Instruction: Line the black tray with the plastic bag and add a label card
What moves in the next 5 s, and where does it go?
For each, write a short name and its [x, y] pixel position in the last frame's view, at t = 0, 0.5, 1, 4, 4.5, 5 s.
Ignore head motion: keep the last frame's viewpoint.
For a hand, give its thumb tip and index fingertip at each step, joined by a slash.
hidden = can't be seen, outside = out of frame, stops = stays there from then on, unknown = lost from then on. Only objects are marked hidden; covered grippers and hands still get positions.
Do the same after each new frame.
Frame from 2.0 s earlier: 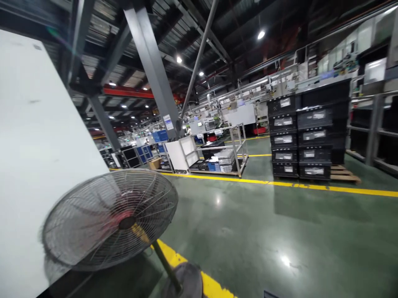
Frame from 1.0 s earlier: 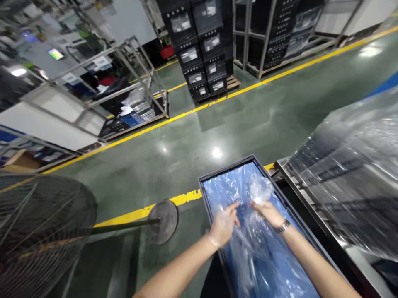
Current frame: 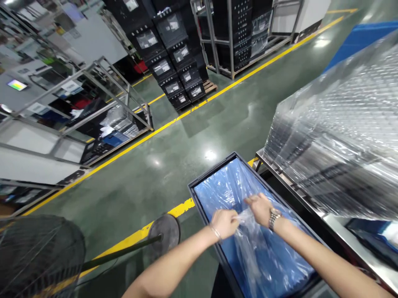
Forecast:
right hand: [256, 211]/[244, 204] [242, 221]/[244, 231] unknown

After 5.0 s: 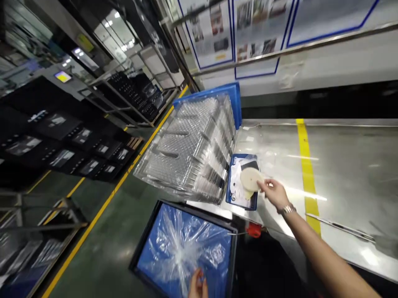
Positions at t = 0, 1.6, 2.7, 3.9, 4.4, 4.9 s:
white label card with QR code: hidden hidden [241, 189] [241, 218] [231, 232] [236, 238]
round beige disc: [251, 179] [245, 166] stops
right hand: [258, 184]/[260, 187] [239, 202]/[240, 197] [241, 187]/[246, 188] [243, 214]/[242, 213] [246, 189]/[245, 191] [237, 199]/[239, 195]

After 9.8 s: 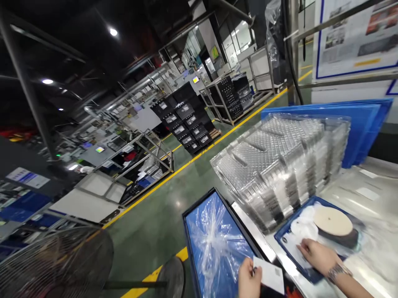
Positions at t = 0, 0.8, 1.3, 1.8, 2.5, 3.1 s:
white label card with QR code: [269, 274] [267, 269] [266, 266] [268, 262] [293, 253] [289, 251]

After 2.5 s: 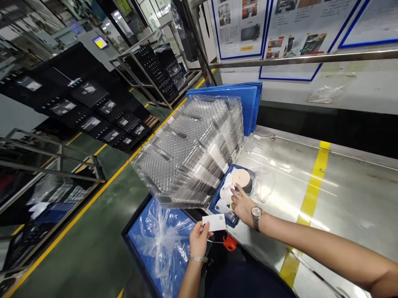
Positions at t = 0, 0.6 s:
right hand: [232, 208]/[233, 208] [243, 206]/[245, 208]

